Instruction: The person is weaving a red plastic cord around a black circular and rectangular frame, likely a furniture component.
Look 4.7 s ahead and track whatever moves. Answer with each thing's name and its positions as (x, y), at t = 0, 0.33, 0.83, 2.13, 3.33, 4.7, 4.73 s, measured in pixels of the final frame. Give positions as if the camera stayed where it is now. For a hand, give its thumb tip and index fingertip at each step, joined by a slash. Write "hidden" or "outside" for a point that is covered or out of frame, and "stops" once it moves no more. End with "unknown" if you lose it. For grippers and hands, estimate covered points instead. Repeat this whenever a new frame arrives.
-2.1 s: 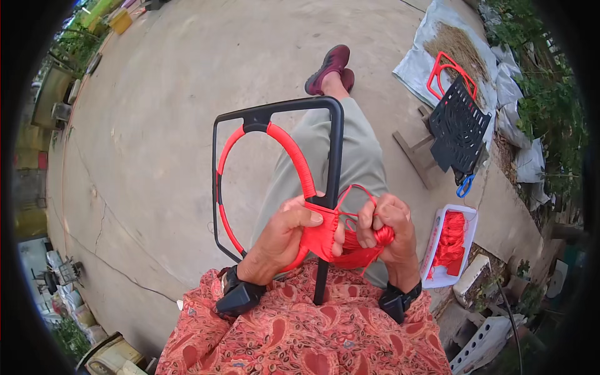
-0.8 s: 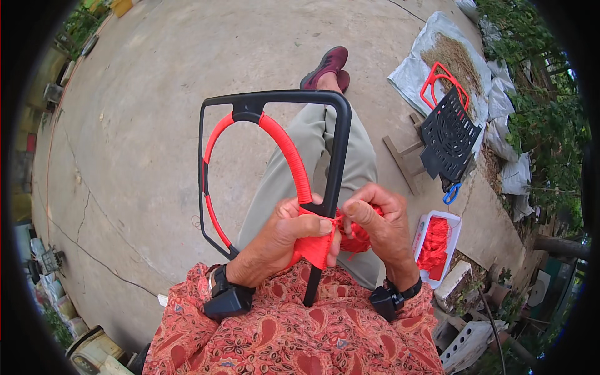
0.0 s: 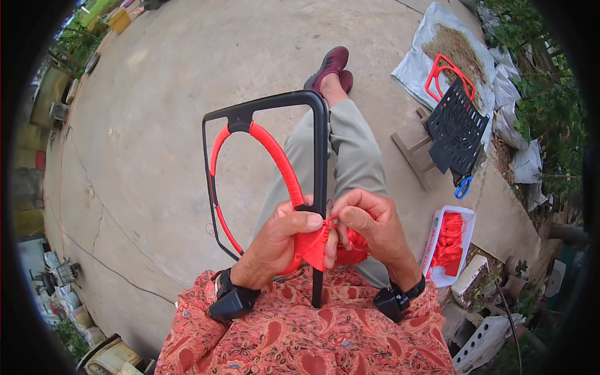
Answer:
black frame with red-wrapped ring: (262, 192) (267, 193) (277, 193) (275, 195) (275, 194) (269, 192) (270, 192)
bundle of red plastic cord: (353, 246) (360, 241) (363, 246) (369, 244) (372, 249) (368, 242) (368, 242)
left hand: (316, 221)/(331, 215) (314, 221)/(327, 213) (318, 225)/(325, 224) (319, 219)/(332, 226) (325, 228)/(335, 208) (329, 248)/(343, 234) (328, 248)/(340, 236)
right hand: (342, 212)/(338, 215) (342, 231)/(342, 230) (351, 240)/(353, 247) (359, 226)/(352, 225) (357, 243)/(352, 244) (353, 228)/(344, 221) (352, 228)/(343, 220)

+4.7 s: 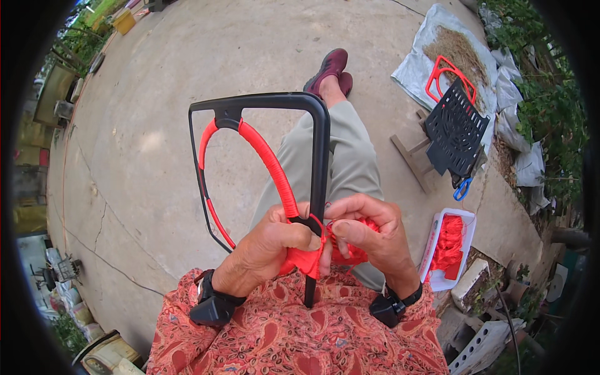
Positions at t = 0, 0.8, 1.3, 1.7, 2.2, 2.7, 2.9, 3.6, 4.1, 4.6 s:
black frame with red-wrapped ring: (258, 187) (255, 191) (251, 194) (259, 196) (257, 199) (256, 198) (256, 199) (268, 196) (263, 194) (263, 196)
bundle of red plastic cord: (354, 240) (356, 238) (360, 242) (364, 244) (359, 250) (362, 257) (362, 263) (364, 268) (357, 262) (364, 257)
left hand: (314, 244)/(327, 232) (316, 240)/(322, 221) (317, 249)/(326, 234) (326, 252)/(328, 235) (325, 254)/(329, 236) (322, 245)/(319, 225) (319, 249)/(319, 228) (322, 257)/(329, 246) (321, 250)/(325, 243) (318, 250)/(322, 246)
right hand: (339, 224)/(330, 217) (333, 232)/(335, 232) (338, 236)/(339, 235) (336, 242)/(339, 235) (347, 227)/(348, 230) (335, 257)/(341, 256) (335, 263)/(341, 264) (337, 272)/(345, 273) (327, 278)/(339, 276) (339, 256)/(342, 256)

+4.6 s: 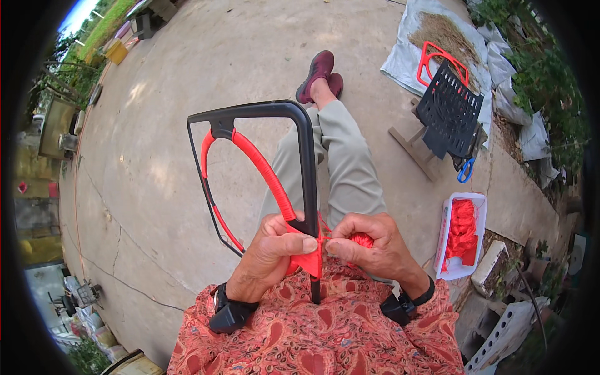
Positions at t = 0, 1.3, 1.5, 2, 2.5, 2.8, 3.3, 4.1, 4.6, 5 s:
black frame with red-wrapped ring: (255, 195) (260, 195) (260, 196) (269, 194) (277, 195) (276, 197) (264, 199) (235, 198) (239, 192) (256, 196)
bundle of red plastic cord: (359, 244) (343, 238) (342, 239) (347, 238) (353, 239) (350, 241) (340, 251) (356, 237) (359, 241) (362, 247)
left hand: (311, 240)/(317, 237) (296, 218)/(307, 219) (288, 213)/(301, 215) (299, 206)/(309, 207) (299, 203)/(308, 214) (289, 204)/(309, 205) (285, 213)/(298, 207) (309, 231)/(311, 213) (331, 224)/(332, 208) (334, 225)/(337, 208)
right hand: (333, 245)/(337, 245) (323, 218)/(330, 228) (319, 215)/(324, 225) (321, 211)/(325, 222) (329, 217)/(334, 226) (334, 222)/(339, 232) (327, 226)/(330, 236) (332, 224)/(334, 221) (346, 218)/(346, 219) (353, 218)/(350, 224)

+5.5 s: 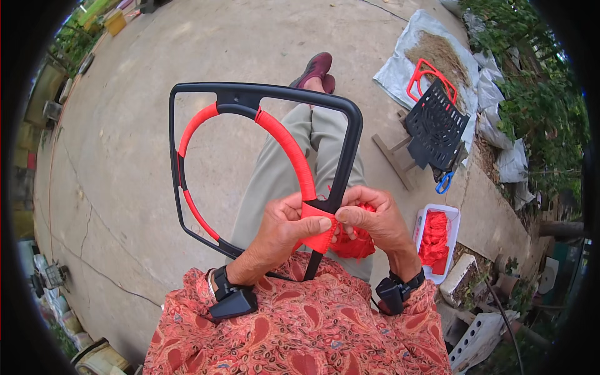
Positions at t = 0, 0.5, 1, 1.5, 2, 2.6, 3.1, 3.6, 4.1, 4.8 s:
black frame with red-wrapped ring: (255, 178) (255, 176) (248, 178) (244, 176) (242, 175) (236, 177) (238, 178) (233, 179) (231, 183) (225, 187)
bundle of red plastic cord: (354, 236) (347, 242) (348, 240) (358, 237) (362, 235) (353, 236) (347, 233) (337, 248) (336, 258) (333, 270)
left hand: (328, 219)/(331, 201) (327, 223)/(326, 200) (318, 219)/(319, 202) (319, 218)/(319, 203) (317, 219)/(315, 195) (308, 210)/(312, 198) (308, 210)/(312, 200) (312, 210)/(312, 202) (309, 217)/(308, 204) (307, 233)/(309, 219)
right hand: (340, 209)/(337, 208) (347, 211)/(345, 210) (349, 221)/(347, 224) (332, 238)/(338, 235) (340, 234)/(343, 230) (336, 229)/(341, 226) (360, 202)/(355, 208) (349, 204)/(342, 218) (345, 213)/(338, 226) (343, 226)/(334, 239)

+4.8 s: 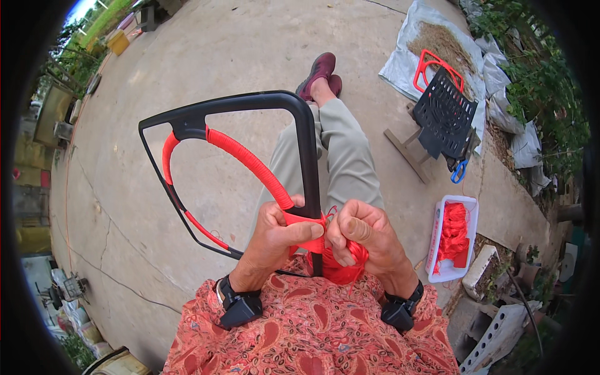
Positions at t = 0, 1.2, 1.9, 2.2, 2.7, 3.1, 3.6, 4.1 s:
black frame with red-wrapped ring: (234, 187) (218, 194) (237, 174) (229, 178) (241, 183) (257, 182) (250, 184) (259, 193)
bundle of red plastic cord: (345, 262) (346, 226) (330, 216) (303, 202) (311, 176) (319, 182) (299, 205) (298, 214)
left hand: (317, 228)/(319, 214) (304, 244)/(304, 231) (241, 202)/(254, 207) (214, 218)/(238, 222) (225, 218)/(247, 228) (246, 213)/(279, 212) (230, 221)/(271, 217) (240, 221)/(274, 222)
right hand: (352, 217)/(344, 231) (317, 233)/(314, 225) (304, 202)/(303, 197) (268, 202)/(267, 195) (256, 202)/(254, 191) (275, 198)/(276, 189) (262, 211)/(264, 202) (265, 227)/(265, 219)

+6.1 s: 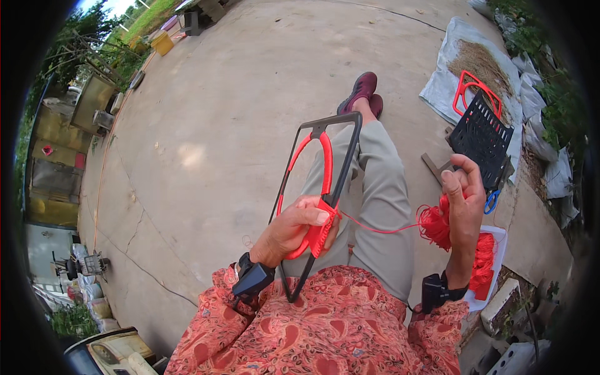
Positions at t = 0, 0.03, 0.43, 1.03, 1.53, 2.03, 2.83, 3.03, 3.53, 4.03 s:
black frame with red-wrapped ring: (312, 197) (312, 197) (287, 194) (294, 195) (297, 190) (299, 190) (300, 190) (301, 188) (302, 192) (301, 198)
bundle of red plastic cord: (437, 223) (447, 219) (400, 216) (414, 200) (390, 211) (386, 209) (389, 209) (390, 211) stops
left hand: (323, 216)/(331, 224) (329, 214)/(336, 222) (354, 209)/(356, 209) (353, 213)/(359, 215) (354, 213)/(361, 210) (355, 212)/(363, 208) (355, 212)/(362, 207) (358, 213)/(362, 206) (352, 216)/(359, 207) (347, 205)/(351, 206)
right hand: (438, 176)/(442, 165) (442, 172)/(449, 161) (365, 211)/(378, 174) (404, 208)/(415, 190) (371, 213)/(380, 203) (368, 209)/(375, 206) (368, 210)/(374, 207) (368, 212)/(375, 208) (371, 212)/(378, 209) (375, 210)/(380, 207)

